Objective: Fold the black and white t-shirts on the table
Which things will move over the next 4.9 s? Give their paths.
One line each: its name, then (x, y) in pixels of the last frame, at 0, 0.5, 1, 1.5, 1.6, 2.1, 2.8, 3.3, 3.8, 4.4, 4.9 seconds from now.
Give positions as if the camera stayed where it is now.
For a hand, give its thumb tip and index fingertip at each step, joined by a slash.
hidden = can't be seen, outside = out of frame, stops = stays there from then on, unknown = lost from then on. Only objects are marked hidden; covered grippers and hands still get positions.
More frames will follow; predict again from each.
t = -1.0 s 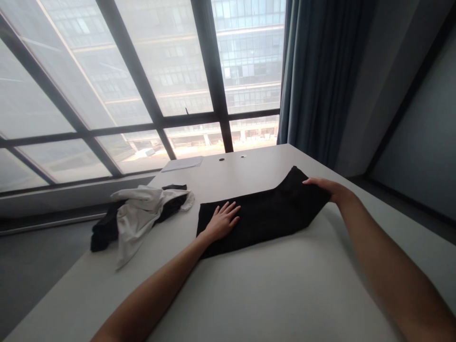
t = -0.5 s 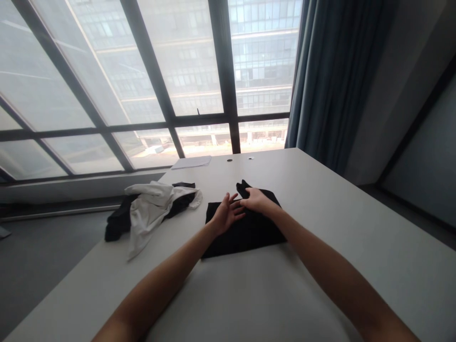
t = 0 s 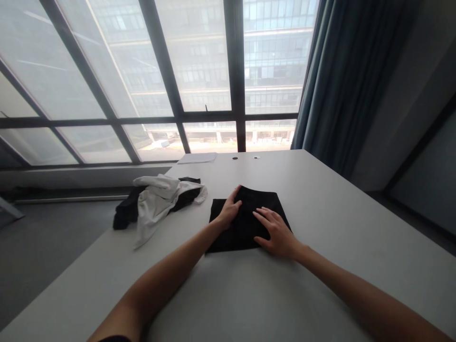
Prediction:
left hand: (243, 201)/(240, 185) (221, 207)/(219, 193) (220, 209)/(216, 195) (234, 235)/(237, 218) (232, 234)/(235, 218) (242, 214)/(243, 201) stops
right hand: (257, 235)/(252, 213) (280, 237)/(263, 218) (280, 235)/(262, 225) (282, 237)/(261, 227) (282, 238)/(261, 227) (276, 243)/(256, 230) (257, 194)/(254, 193) (255, 191)/(257, 194) (259, 192)/(260, 194) (247, 206)/(251, 197) (254, 203)/(258, 195)

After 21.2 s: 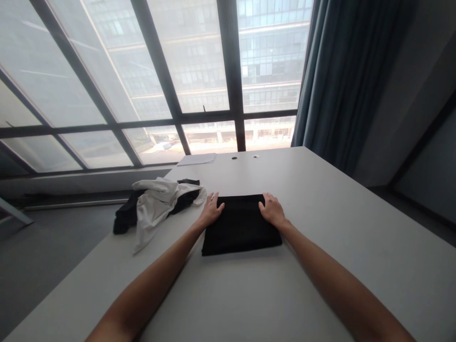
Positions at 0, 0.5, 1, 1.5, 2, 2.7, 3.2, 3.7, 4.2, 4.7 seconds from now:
black folded garment: (242, 224) (240, 223) (247, 222) (296, 206) (307, 200) (324, 186) (327, 185) (328, 184) (333, 184) (335, 183)
left hand: (223, 204)/(218, 193) (219, 218)/(213, 206) (226, 216)/(220, 200) (274, 201)/(272, 190) (285, 192)/(283, 184) (303, 182)/(300, 171) (311, 187)/(309, 180) (308, 186)/(308, 179) (315, 184)/(314, 178) (320, 194)/(323, 190)
right hand: (260, 203)/(263, 194) (265, 216)/(266, 208) (273, 213)/(273, 202) (318, 197)/(316, 189) (333, 203)/(336, 197) (354, 186)/(361, 187) (365, 189)/(370, 186) (365, 191)/(367, 187) (360, 188)/(365, 181) (349, 191)/(353, 188)

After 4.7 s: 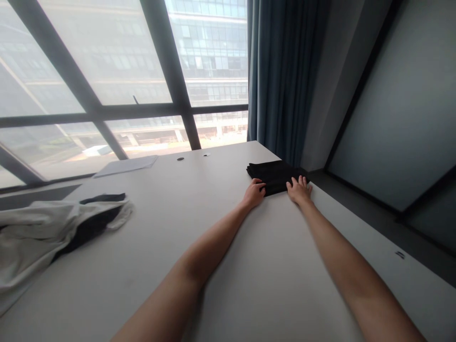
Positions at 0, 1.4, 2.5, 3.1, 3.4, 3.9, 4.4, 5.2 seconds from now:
left hand: (264, 189)/(267, 185) (160, 252)/(173, 242) (159, 255)/(167, 238) stops
right hand: (288, 182)/(292, 178) (249, 172)/(254, 166) (207, 216)/(209, 206) stops

